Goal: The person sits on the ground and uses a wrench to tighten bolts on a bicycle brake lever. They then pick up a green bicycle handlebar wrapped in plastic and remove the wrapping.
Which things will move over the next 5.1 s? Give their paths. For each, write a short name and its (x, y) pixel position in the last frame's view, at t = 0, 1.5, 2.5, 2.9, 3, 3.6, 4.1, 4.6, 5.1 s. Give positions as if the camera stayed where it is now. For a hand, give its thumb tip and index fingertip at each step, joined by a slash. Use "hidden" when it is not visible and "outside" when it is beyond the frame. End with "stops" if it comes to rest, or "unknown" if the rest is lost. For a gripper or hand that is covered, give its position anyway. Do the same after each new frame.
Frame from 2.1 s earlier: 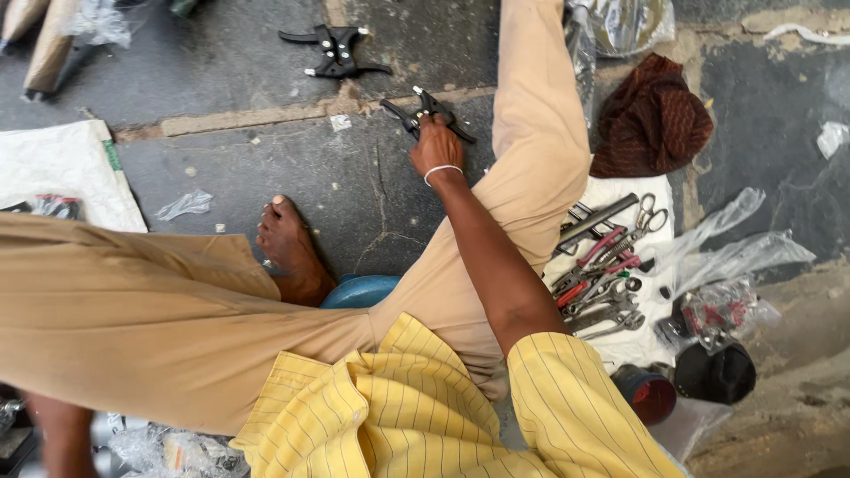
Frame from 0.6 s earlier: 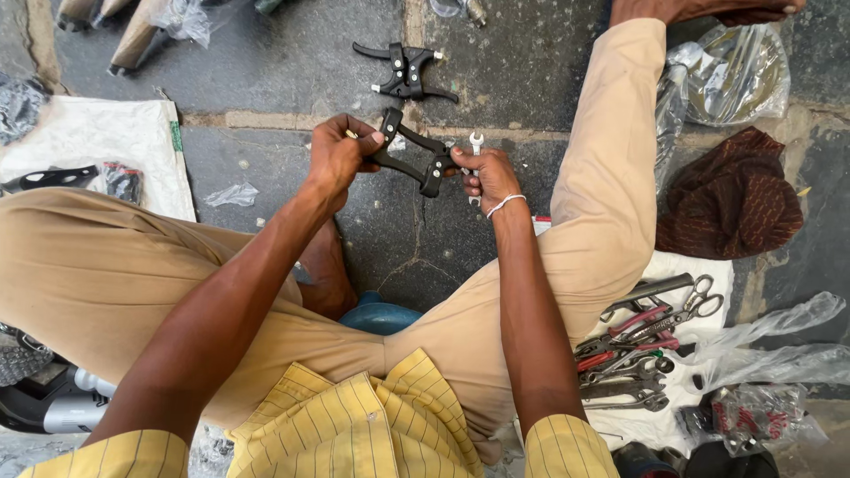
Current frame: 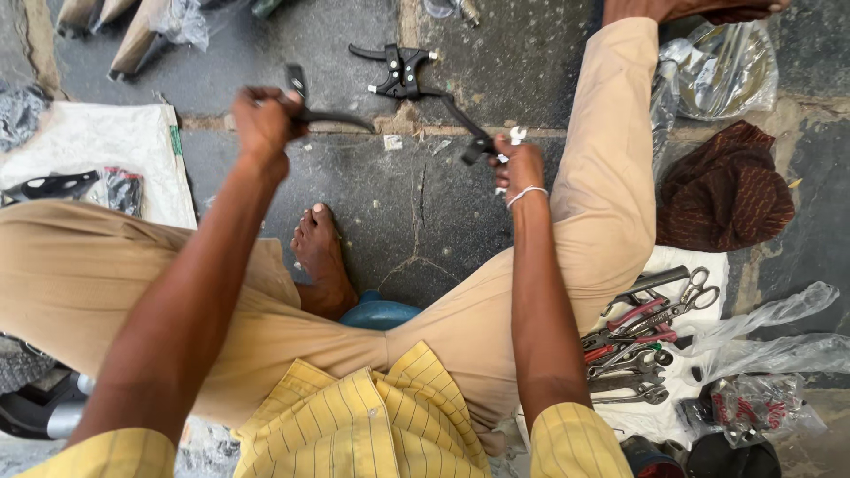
black brake lever: (303, 109) (333, 144) (368, 155) (386, 208) (385, 204) (387, 201) (335, 102) (334, 141) (334, 141)
black brake lever: (475, 138) (400, 141) (400, 141) (400, 141) (400, 141) (400, 141) (400, 141) (403, 160) (475, 101)
metal hex key: hidden hidden (388, 191) (392, 218) (388, 215) (386, 212) (480, 148) (470, 144) (528, 184)
left hand: (304, 92)/(285, 87) (375, 162)/(340, 147) (342, 190)/(328, 179) (372, 240)/(347, 238) (370, 241)/(350, 241) (374, 229)/(364, 223) (349, 104)/(326, 96) (408, 115)/(382, 102) (428, 141)/(401, 104)
right hand: (495, 133)/(492, 139) (620, 286)/(633, 288) (400, 206)/(391, 202) (389, 221)/(391, 202) (387, 221)/(395, 209) (385, 218)/(394, 212) (471, 152)/(481, 155) (471, 149)/(475, 154) (528, 189)/(517, 188)

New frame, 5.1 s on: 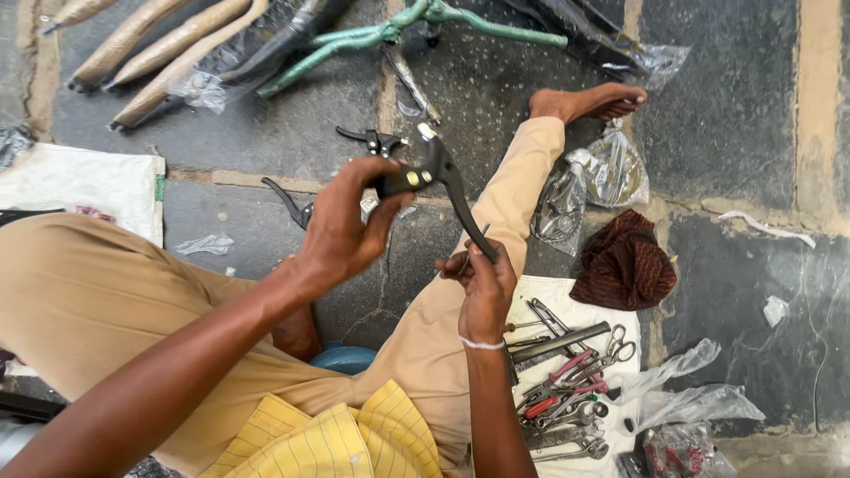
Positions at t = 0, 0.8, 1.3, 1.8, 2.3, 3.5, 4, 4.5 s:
black brake lever: (438, 175) (361, 213) (337, 228) stops
black brake lever: (372, 138) (372, 138) (383, 135) (403, 162) (381, 204) (403, 186) (381, 216) (392, 254)
black brake lever: (386, 150) (386, 150) (386, 156) (414, 178) (405, 197) hidden hidden (300, 196)
metal hex key: (475, 244) (451, 195) (451, 216) (450, 228) (411, 209) (403, 237) (379, 249) hidden
left hand: (405, 200)/(388, 170) (338, 208)/(343, 219) (370, 163)/(355, 126) (405, 184)/(384, 176) (405, 228)/(372, 223) (372, 186)/(384, 185) (357, 230)/(353, 210) (370, 279)/(353, 224)
right hand: (476, 248)/(466, 247) (448, 190)/(447, 190) (450, 210)/(445, 210) (439, 220)/(447, 221) (407, 218)/(417, 210) (404, 250)/(394, 254) (389, 260)/(376, 268) (376, 275)/(391, 259)

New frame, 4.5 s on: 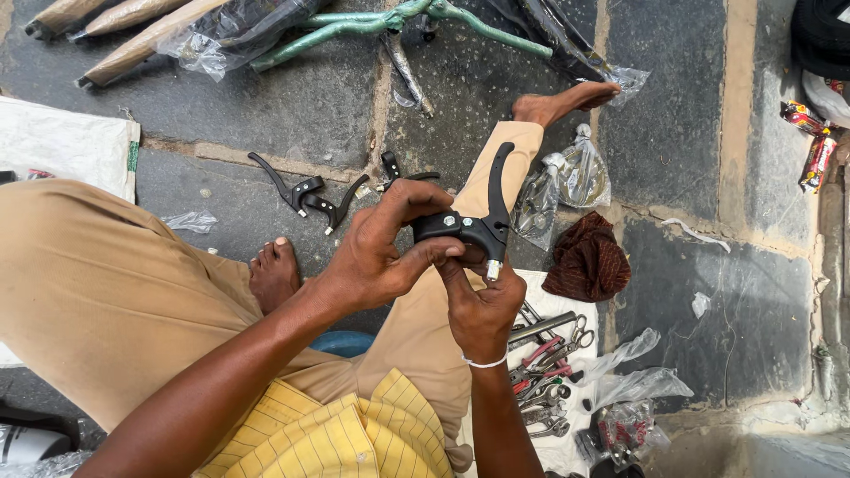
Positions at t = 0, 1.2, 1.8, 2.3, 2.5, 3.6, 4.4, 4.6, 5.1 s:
black brake lever: (475, 228) hidden (281, 223) stops
black brake lever: (396, 173) (426, 180) (440, 182) (429, 204) (425, 195) (378, 221) stops
metal hex key: hidden (487, 199) (480, 245) (441, 256) (436, 236) (457, 219) (442, 216) stops
green bicycle handlebar with stem: (389, 21) (389, 21) (389, 21) (389, 21) (389, 21) (417, 43) (635, 149) (663, 219) (605, 245)
clear plastic wrapping: (408, 76) (408, 76) (408, 76) (408, 76) (408, 76) (424, 100) (550, 76) (554, 120) (568, 168)
left hand: (456, 250)/(443, 200) (426, 161)/(415, 158) (423, 184)/(424, 170) (409, 210)/(409, 199) (403, 203)/(402, 195) (375, 88)/(359, 65) (525, 230)/(520, 199) (485, 156)/(478, 107) (498, 176)/(518, 126)
right hand: (440, 253)/(451, 239) (475, 204)/(463, 208) (477, 239)/(460, 243) (440, 239)/(422, 258) (428, 235)/(422, 237) (441, 225)/(438, 227) (637, 113)/(617, 119) (684, 170)/(676, 174) (650, 203)/(610, 215)

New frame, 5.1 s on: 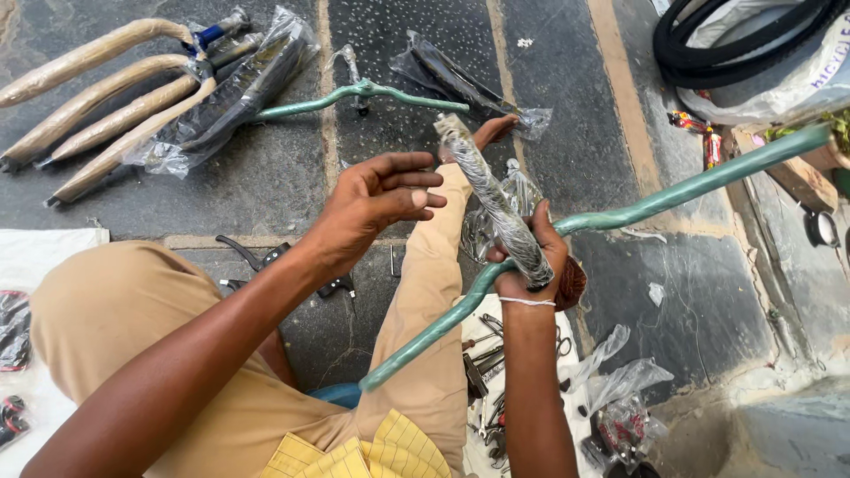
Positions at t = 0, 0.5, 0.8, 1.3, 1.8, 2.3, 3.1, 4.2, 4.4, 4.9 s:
green bicycle handlebar with stem: (531, 246) (498, 242) (506, 240) (533, 230) (533, 248) (546, 246) (544, 255) (564, 238) (596, 249) (558, 263)
clear plastic wrapping: (494, 199) (469, 204) (465, 194) (452, 192) (450, 220) (490, 257) (464, 256) (491, 219) (565, 190) (497, 224)
left hand: (421, 196)/(431, 161) (417, 165)/(420, 170) (414, 173)/(412, 185) (396, 174)/(392, 183) (402, 174)/(392, 177) (442, 238)/(454, 221) (415, 242)/(443, 205) (461, 252)/(455, 265) (427, 268)/(436, 248) (451, 198)/(454, 209)
right hand: (553, 205)/(528, 221) (511, 210)/(481, 215) (524, 200)/(497, 213) (547, 190)/(530, 208) (532, 215)/(527, 225) (544, 208)/(535, 222) (534, 219)/(530, 233) (577, 196)/(569, 212) (613, 200)/(605, 214) (562, 218)/(556, 232)

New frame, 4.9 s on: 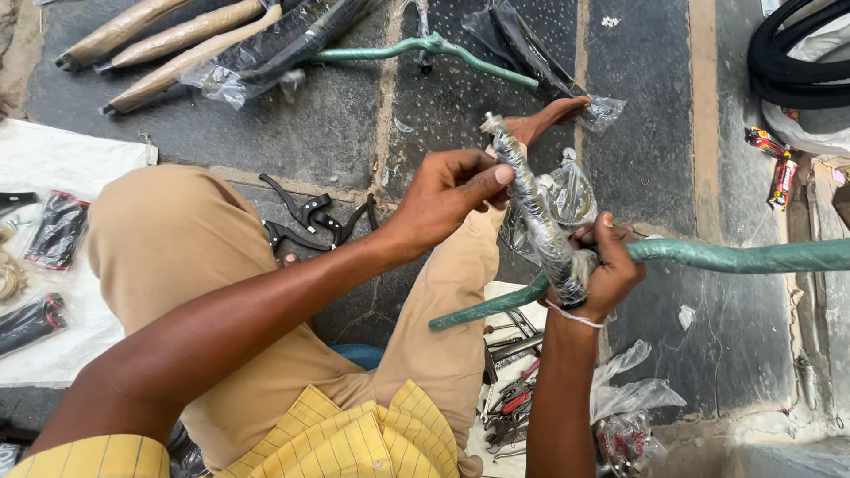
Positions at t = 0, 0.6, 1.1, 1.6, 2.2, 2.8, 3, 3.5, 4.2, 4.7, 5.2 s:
green bicycle handlebar with stem: (592, 262) (615, 259) (583, 243) (564, 240) (594, 257) (583, 260) (588, 259) (571, 261) (594, 284) (613, 285) (650, 283)
clear plastic wrapping: (534, 210) (544, 228) (565, 196) (539, 224) (532, 261) (501, 278) (494, 278) (492, 280) (495, 250) (531, 294) (543, 244)
left hand: (505, 173)/(503, 185) (470, 186)/(493, 101) (515, 212)/(512, 190) (496, 186)/(504, 188) (494, 194)/(489, 203) (485, 221)/(476, 224) (477, 233)/(477, 236) (471, 170)/(473, 142) (423, 129)/(435, 110) (438, 303)/(443, 310) (392, 242)/(407, 247)
right hand: (611, 215)/(601, 229) (619, 216)/(613, 230) (602, 202)/(577, 207) (569, 211)/(549, 219) (583, 215)/(583, 231) (564, 225)/(567, 243) (586, 226)/(583, 243) (556, 235)/(560, 249) (598, 245)/(584, 263) (605, 251)/(596, 256) (672, 245)/(656, 253)

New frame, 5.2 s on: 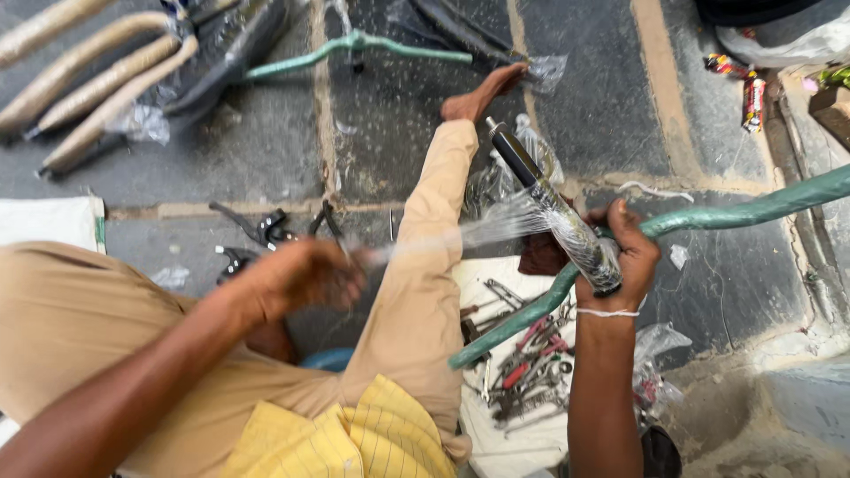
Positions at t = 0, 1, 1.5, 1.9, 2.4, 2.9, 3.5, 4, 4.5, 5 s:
green bicycle handlebar with stem: (608, 244) (580, 216) (584, 223) (556, 214) (526, 213) (459, 196) (406, 259) (383, 220) (391, 216) (383, 204)
clear plastic wrapping: (491, 226) (512, 258) (551, 225) (522, 211) (460, 214) (399, 188) (365, 251) (344, 227) (351, 225) (346, 219)
left hand: (339, 253)/(358, 255) (439, 330)/(439, 336) (223, 47)/(195, 14) (488, 197)/(455, 213) (315, 109)/(317, 139) (267, 69)/(322, 88) (281, 148)/(335, 159) (250, 137)/(301, 147) (249, 136)/(297, 154) (232, 138)/(282, 152)
right hand: (623, 201)/(609, 211) (599, 178)/(562, 187) (611, 180)/(571, 190) (580, 170)/(543, 185) (524, 168)/(515, 179) (468, 162)/(447, 175) (421, 230)/(403, 234) (381, 264)/(382, 256) (382, 253)/(373, 259) (367, 260)/(368, 251)

